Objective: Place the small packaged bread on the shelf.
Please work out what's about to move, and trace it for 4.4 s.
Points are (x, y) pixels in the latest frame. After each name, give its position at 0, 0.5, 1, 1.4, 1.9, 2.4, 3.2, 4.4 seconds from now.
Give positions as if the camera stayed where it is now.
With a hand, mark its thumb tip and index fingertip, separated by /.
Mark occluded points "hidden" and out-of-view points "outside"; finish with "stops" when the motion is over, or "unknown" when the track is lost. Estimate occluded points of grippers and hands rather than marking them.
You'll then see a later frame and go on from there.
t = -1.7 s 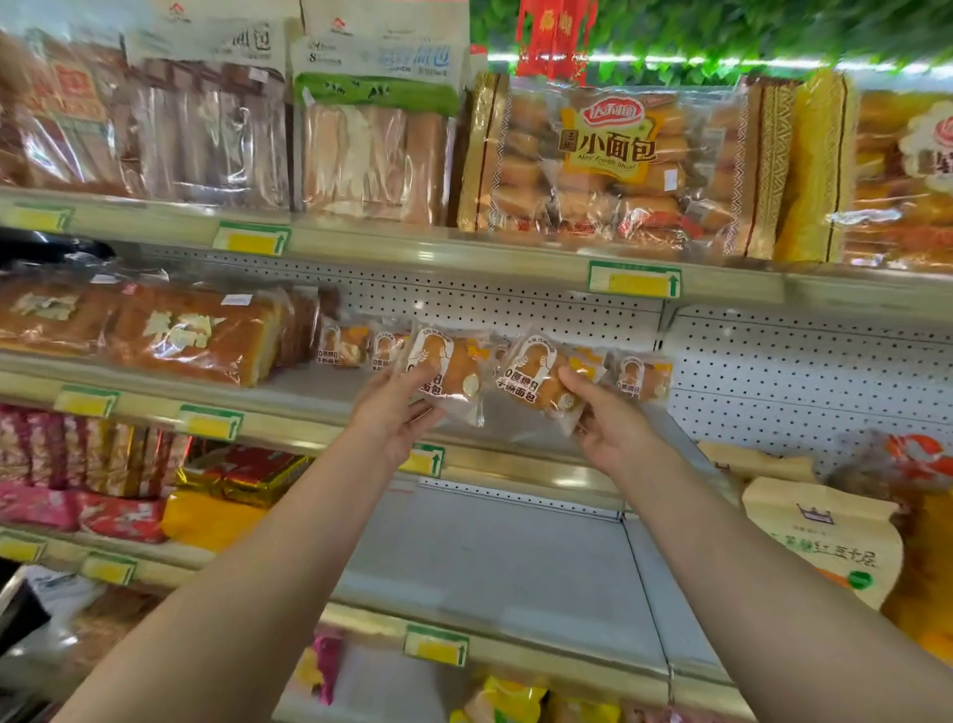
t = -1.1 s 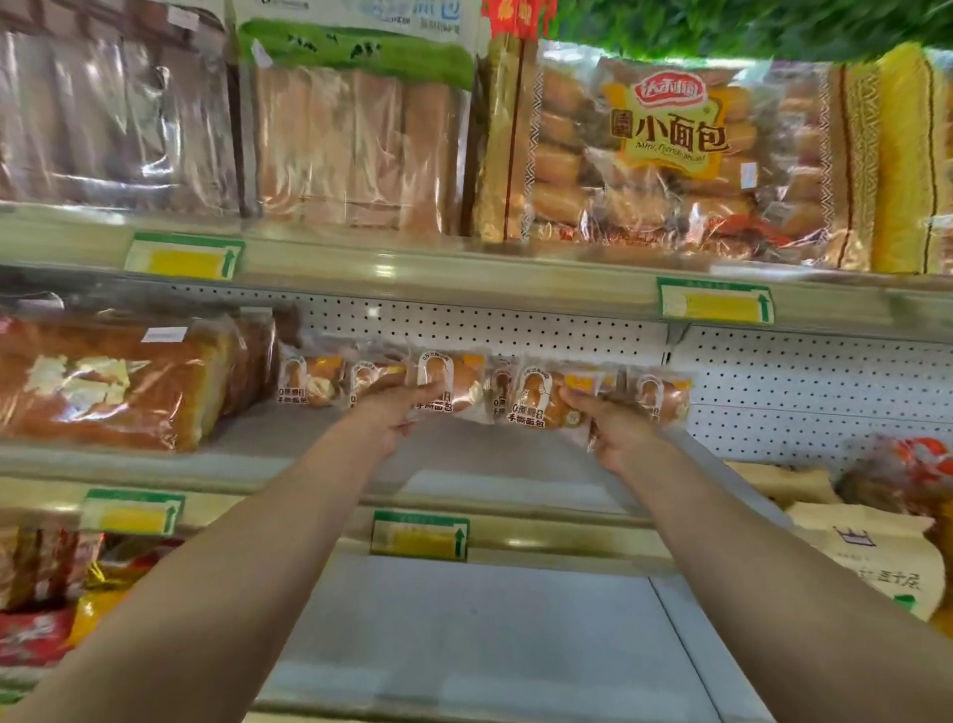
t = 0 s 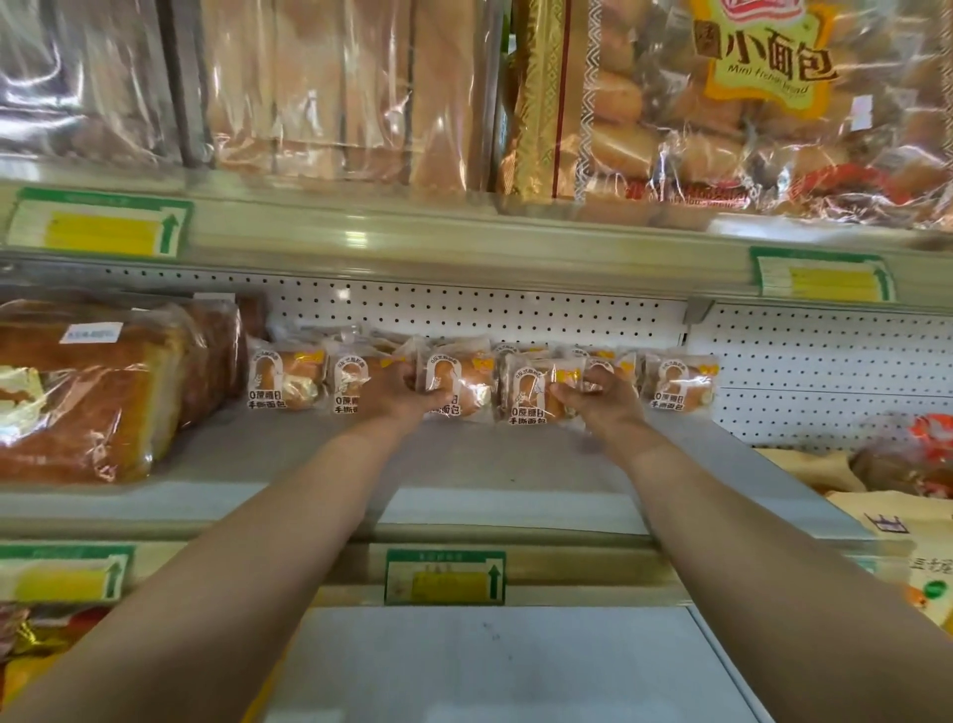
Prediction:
left hand: (453, 397)/(424, 385) (445, 400)/(419, 381) (439, 399)/(421, 380) (437, 390)/(407, 377) (432, 379)/(401, 375) (528, 382)/(495, 389) (742, 664)/(674, 656) outside
right hand: (550, 382)/(581, 372) (536, 394)/(572, 389) (527, 393)/(558, 403) (529, 396)/(554, 402) (548, 381)/(572, 398) (611, 376)/(629, 383) (791, 626)/(798, 641) outside

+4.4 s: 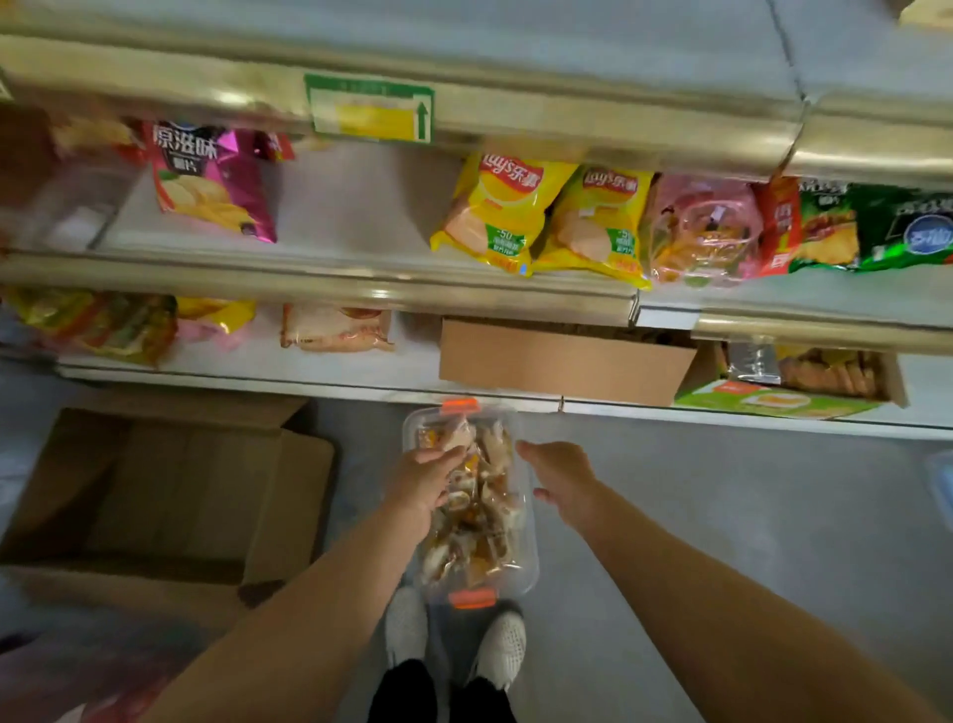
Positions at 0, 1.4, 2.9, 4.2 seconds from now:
small wrapped bread packet: hidden (437, 533) (443, 518) (339, 121)
small wrapped bread packet: hidden (494, 535) (500, 494) (646, 100)
left hand: (466, 450)/(463, 456) (452, 534)/(438, 547) (430, 510)/(421, 523) (370, 125)/(354, 117)
right hand: (516, 444)/(525, 467) (480, 544)/(504, 539) (502, 496)/(517, 493) (683, 67)/(639, 68)

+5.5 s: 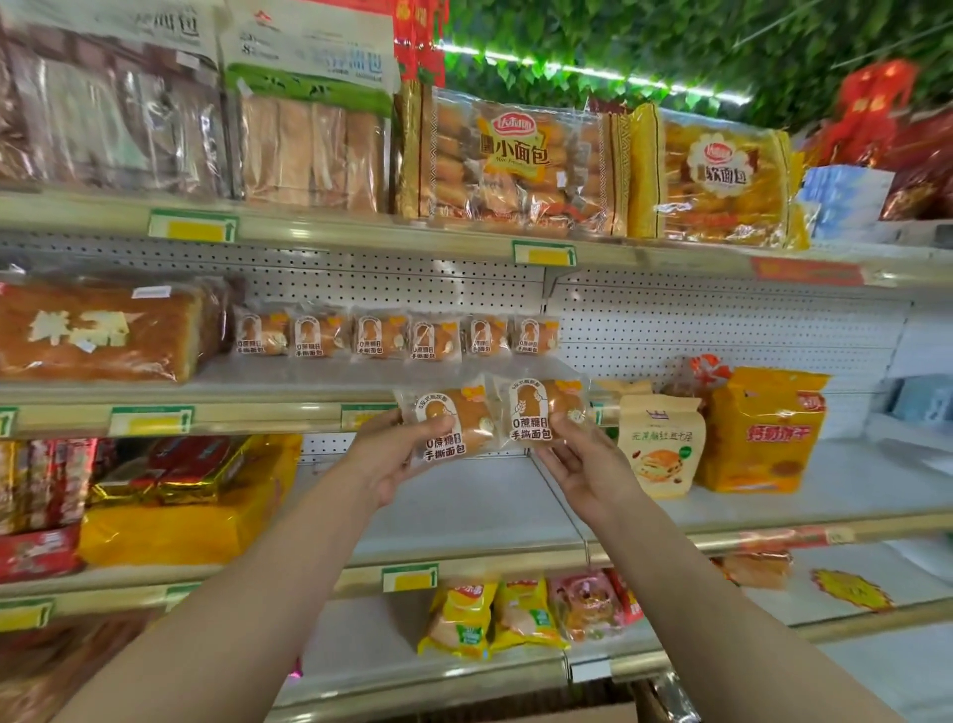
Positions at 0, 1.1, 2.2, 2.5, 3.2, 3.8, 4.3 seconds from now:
small wrapped bread packet: (450, 422) (496, 321) (495, 335) (497, 335) (491, 337) (492, 336) (497, 332)
small wrapped bread packet: (542, 408) (567, 320) (547, 333) (542, 338) (542, 338) (544, 340) (547, 333)
left hand: (454, 424)/(443, 414) (500, 317)/(472, 319) (492, 337)/(467, 335) (493, 337)/(472, 336) (486, 341)/(461, 335) (484, 339)/(456, 337) (494, 333)/(463, 338)
right hand: (549, 421)/(564, 412) (570, 325)/(571, 324) (550, 339)/(550, 341) (545, 346)/(550, 343) (541, 347)/(549, 345) (540, 344)/(558, 343) (550, 333)/(563, 333)

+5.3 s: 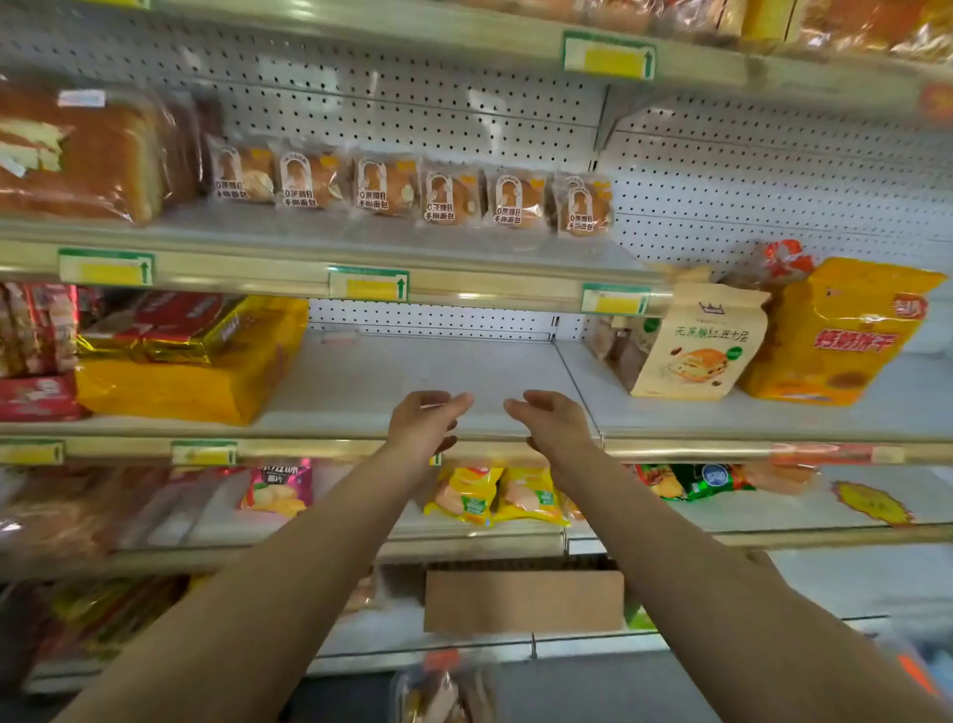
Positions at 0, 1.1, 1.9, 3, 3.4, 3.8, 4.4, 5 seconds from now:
small wrapped bread packet: (441, 698) (441, 698) (441, 698) (436, 708) (438, 706) (439, 691) (420, 628) (389, 485)
small wrapped bread packet: hidden (478, 670) (476, 691) (463, 703) (468, 706) (479, 699) (490, 625) (474, 476)
left hand: (473, 394)/(454, 399) (453, 672)/(447, 686) (439, 708)/(437, 718) (422, 709)/outside (438, 708)/outside (442, 690)/(435, 703) (434, 635)/(427, 637) (389, 502)/(384, 499)
right hand: (503, 401)/(519, 394) (490, 667)/(498, 685) (469, 688)/(484, 690) (458, 707)/(473, 721) (454, 706)/outside (470, 709)/outside (486, 641)/(496, 643) (487, 490)/(503, 470)

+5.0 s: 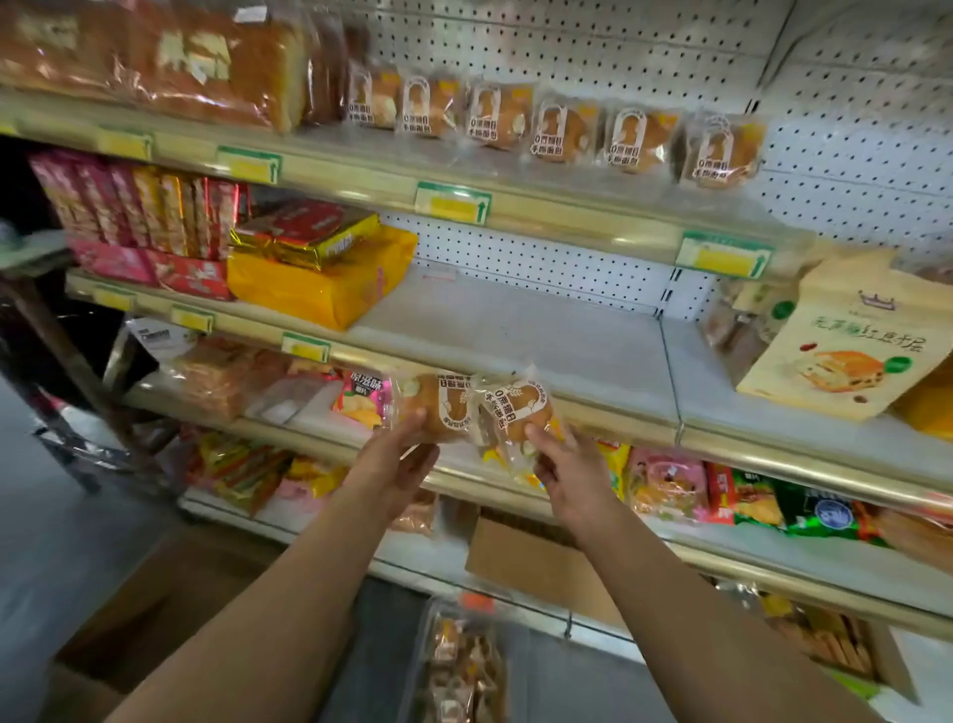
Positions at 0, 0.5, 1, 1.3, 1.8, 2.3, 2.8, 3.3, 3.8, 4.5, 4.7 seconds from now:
small wrapped bread packet: (435, 405) (405, 259) (414, 172) (404, 120) (367, 59) (359, 79) (370, 98) stops
small wrapped bread packet: (518, 420) (537, 275) (541, 163) (537, 112) (480, 64) (449, 82) (442, 104) (439, 117) stops
left hand: (428, 418)/(426, 416) (392, 256)/(418, 284) (444, 179)/(433, 177) (429, 146)/(419, 146) (366, 70)/(349, 69) (354, 79)/(340, 80) (356, 86)/(352, 90) (348, 87)/(349, 85) (360, 117)/(359, 113) (353, 95)/(349, 92) (361, 97)/(352, 94)
right hand: (524, 434)/(550, 423) (542, 273)/(544, 274) (557, 165)/(564, 179) (549, 110)/(551, 122) (482, 52)/(503, 63) (436, 64)/(463, 90) (433, 99)/(463, 106) (439, 109)/(473, 112) (440, 108)/(476, 112) (440, 115)/(468, 115) (437, 115)/(461, 115)

